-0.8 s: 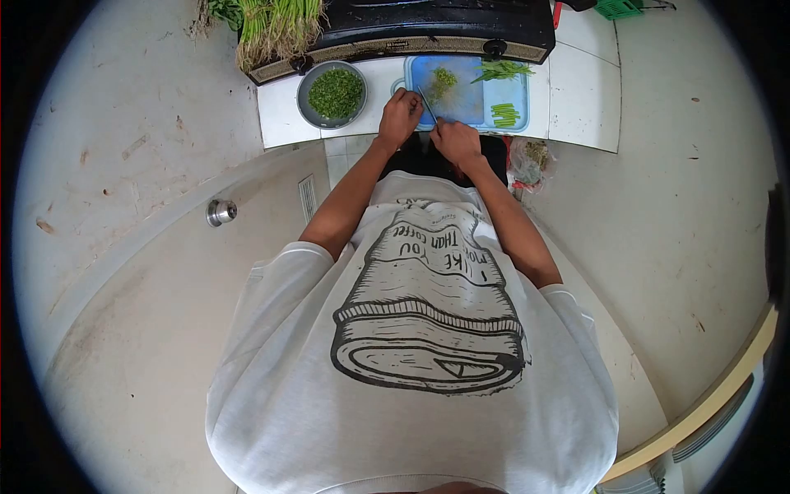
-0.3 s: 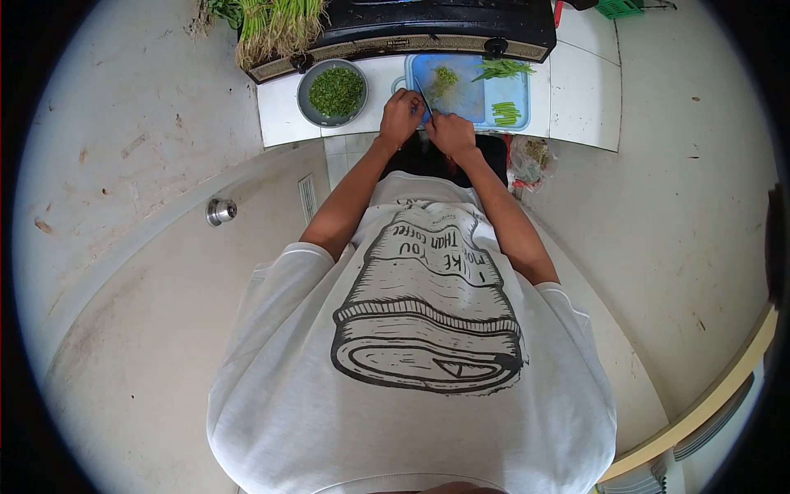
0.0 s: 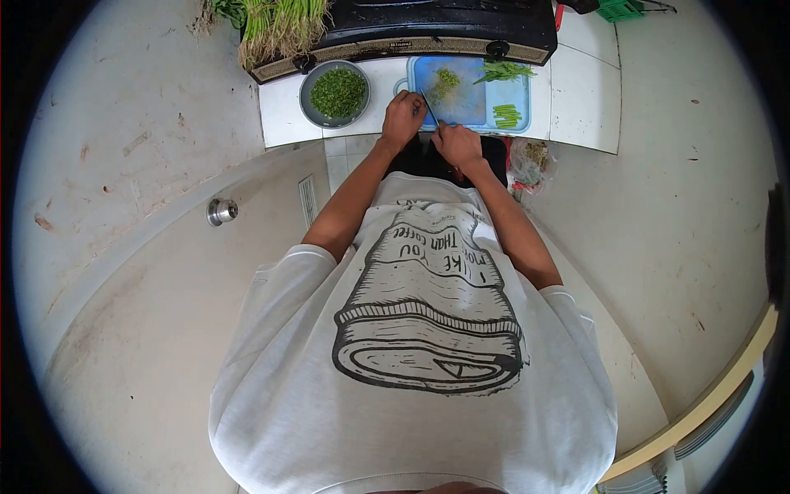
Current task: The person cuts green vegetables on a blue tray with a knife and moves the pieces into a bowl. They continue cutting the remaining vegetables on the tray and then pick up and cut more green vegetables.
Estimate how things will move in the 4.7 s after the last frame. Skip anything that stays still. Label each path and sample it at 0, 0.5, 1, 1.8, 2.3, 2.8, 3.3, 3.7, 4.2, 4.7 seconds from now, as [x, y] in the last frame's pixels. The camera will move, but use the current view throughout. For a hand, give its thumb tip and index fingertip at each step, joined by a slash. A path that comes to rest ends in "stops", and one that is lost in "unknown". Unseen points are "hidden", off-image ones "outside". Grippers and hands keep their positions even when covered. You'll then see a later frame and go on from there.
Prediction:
kitchen knife: [432, 115] [430, 104] [427, 106] [437, 119] [434, 119] [454, 98] [457, 103] [461, 108] [471, 114] [455, 111]
left hand: [422, 107]/[421, 102] [421, 108]/[422, 103] [422, 108]/[421, 104] [423, 106]/[421, 103] [419, 108]/[418, 104] [416, 111]/[417, 106] [446, 119]/[450, 104] [447, 123]/[462, 100] [435, 107]/[448, 83] [418, 119]/[419, 96]
right hand: [434, 132]/[443, 131] [432, 122]/[440, 121] [428, 122]/[436, 121] [443, 140]/[451, 137] [441, 143]/[450, 139] [457, 114]/[464, 111] [459, 123]/[472, 117] [472, 123]/[487, 117] [482, 140]/[498, 131] [473, 126]/[482, 122]

